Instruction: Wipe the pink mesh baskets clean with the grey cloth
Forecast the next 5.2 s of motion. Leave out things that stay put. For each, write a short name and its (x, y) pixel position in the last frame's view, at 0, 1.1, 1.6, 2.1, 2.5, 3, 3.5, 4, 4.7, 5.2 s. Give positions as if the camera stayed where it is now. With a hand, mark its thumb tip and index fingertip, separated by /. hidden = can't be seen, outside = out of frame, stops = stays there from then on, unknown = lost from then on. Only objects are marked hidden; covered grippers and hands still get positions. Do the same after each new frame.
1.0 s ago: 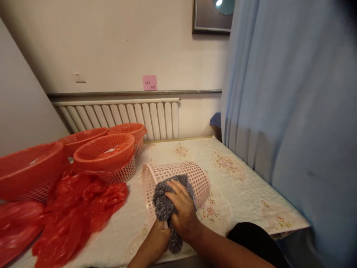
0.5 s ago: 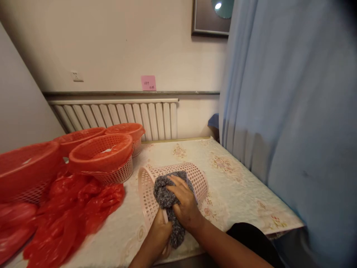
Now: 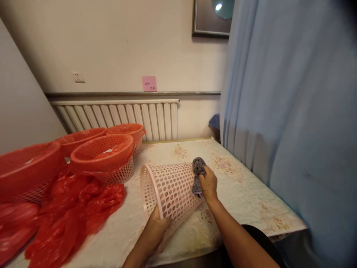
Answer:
grey cloth: (199, 175) (173, 200) (197, 177) (170, 203) (172, 201) (194, 176) (170, 204) (174, 201) (197, 177) (171, 203)
left hand: (173, 218)/(173, 193) (176, 217)/(178, 206) (176, 221)/(179, 197) (178, 227)/(183, 215) (176, 230)/(181, 218) (173, 221)/(174, 197) unknown
right hand: (203, 175)/(199, 166) (179, 207)/(166, 191) (201, 176)/(197, 166) (175, 216)/(163, 198) (178, 210)/(165, 194) (199, 178)/(193, 167) (177, 212)/(166, 194) (179, 208)/(166, 192) (200, 179)/(198, 169) (177, 210)/(165, 195)

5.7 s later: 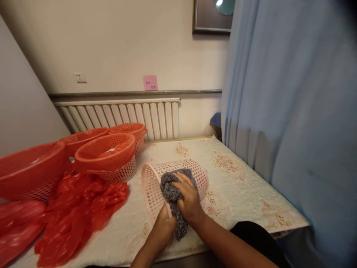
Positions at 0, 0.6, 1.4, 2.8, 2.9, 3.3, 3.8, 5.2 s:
grey cloth: (177, 194) (190, 183) (177, 195) (176, 196) (178, 195) (204, 174) (174, 200) (172, 199)
left hand: (179, 213)/(181, 198) (173, 212)/(178, 190) (177, 215)/(178, 193) (178, 216)/(179, 197) (178, 214)/(179, 194) (173, 211)/(174, 186) (177, 229)/(184, 213) (175, 221)/(180, 204)
right hand: (183, 199)/(171, 183) (194, 186)/(189, 173) (183, 199)/(171, 185) (182, 203)/(169, 188) (183, 200)/(171, 185) (207, 174)/(204, 165) (178, 211)/(166, 194) (177, 208)/(165, 193)

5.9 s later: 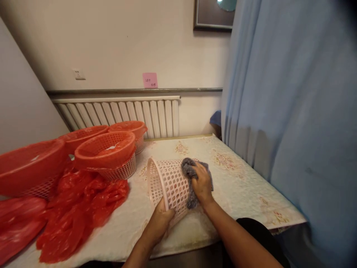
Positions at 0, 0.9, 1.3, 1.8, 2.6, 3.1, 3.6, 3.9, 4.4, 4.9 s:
pink mesh basket: (176, 187) (175, 183) (175, 184) (176, 183) (180, 187) (176, 187) (179, 185) (182, 188) (178, 186) (183, 182)
grey cloth: (193, 178) (203, 172) (203, 173) (182, 187) (180, 192) (203, 172) (171, 198) (179, 192) (196, 177) (183, 188)
left hand: (177, 210)/(179, 190) (174, 209)/(179, 191) (175, 207)/(176, 195) (179, 209)/(181, 193) (184, 215)/(185, 201) (175, 207)/(176, 191) (174, 203)/(177, 190) (180, 217)/(184, 203) (178, 204)/(179, 188) (178, 201)/(179, 184)
right hand: (197, 179)/(190, 167) (207, 171)/(206, 164) (207, 172)/(206, 164) (187, 192)/(179, 178) (184, 197)/(174, 182) (208, 171)/(205, 163) (177, 207)/(167, 191) (184, 193)/(173, 181) (199, 176)/(193, 166) (187, 193)/(180, 179)

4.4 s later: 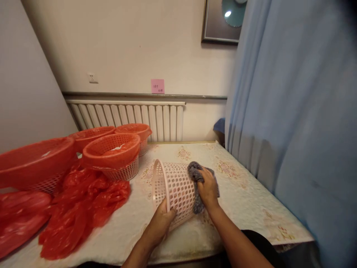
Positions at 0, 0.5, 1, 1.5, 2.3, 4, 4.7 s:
pink mesh basket: (180, 191) (186, 186) (187, 194) (184, 191) (186, 188) (187, 191) (183, 192)
grey cloth: (199, 182) (186, 193) (184, 197) (199, 183) (177, 201) (180, 200) (204, 181)
left hand: (180, 208)/(181, 193) (180, 205)/(182, 189) (186, 223)/(188, 209) (183, 208)/(183, 190) (180, 204)/(182, 193) (180, 219)/(184, 207) (183, 208)/(183, 192)
right hand: (201, 182)/(195, 171) (189, 198)/(182, 183) (188, 198)/(178, 184) (201, 181)/(195, 171) (181, 209)/(172, 194) (184, 206)/(174, 191) (206, 179)/(200, 170)

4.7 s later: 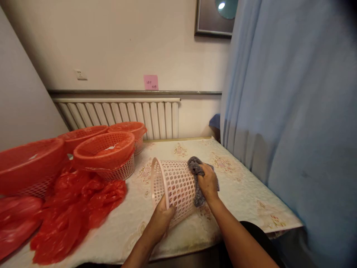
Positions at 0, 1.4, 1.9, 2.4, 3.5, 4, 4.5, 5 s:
grey cloth: (199, 176) (187, 188) (199, 180) (179, 196) (186, 187) (182, 194) (189, 186) (199, 179)
left hand: (178, 204)/(178, 188) (180, 209)/(181, 189) (177, 208)/(178, 186) (180, 222)/(185, 203) (176, 203)/(177, 185) (186, 221)/(188, 206) (178, 200)/(176, 183) (175, 201)/(177, 185)
right hand: (201, 174)/(196, 166) (189, 188)/(180, 175) (201, 179)/(197, 168) (183, 199)/(172, 184) (190, 190)/(183, 176) (186, 197)/(175, 182) (191, 185)/(183, 173) (202, 177)/(198, 167)

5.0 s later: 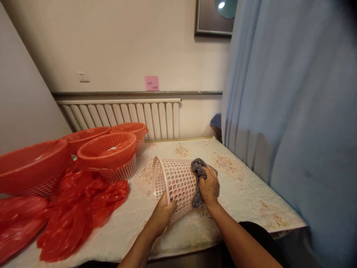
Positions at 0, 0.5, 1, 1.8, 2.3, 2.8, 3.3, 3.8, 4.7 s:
pink mesh basket: (180, 186) (184, 187) (184, 188) (181, 185) (182, 192) (179, 189) (182, 186) (184, 193) (181, 186)
grey cloth: (200, 179) (180, 196) (186, 190) (190, 185) (186, 193) (197, 181) (183, 191) (184, 194) (193, 183)
left hand: (177, 201)/(179, 185) (180, 209)/(182, 194) (181, 200)/(179, 184) (179, 204)/(181, 188) (187, 222)/(193, 209) (180, 207)/(180, 186) (178, 207)/(181, 191) (187, 226)/(192, 210) (174, 200)/(176, 185)
right hand: (203, 177)/(200, 167) (184, 198)/(174, 184) (189, 192)/(179, 178) (194, 186)/(188, 174) (189, 191)/(180, 179) (200, 178)/(193, 169) (189, 195)/(180, 181) (188, 194)/(177, 180) (196, 186)/(189, 173)

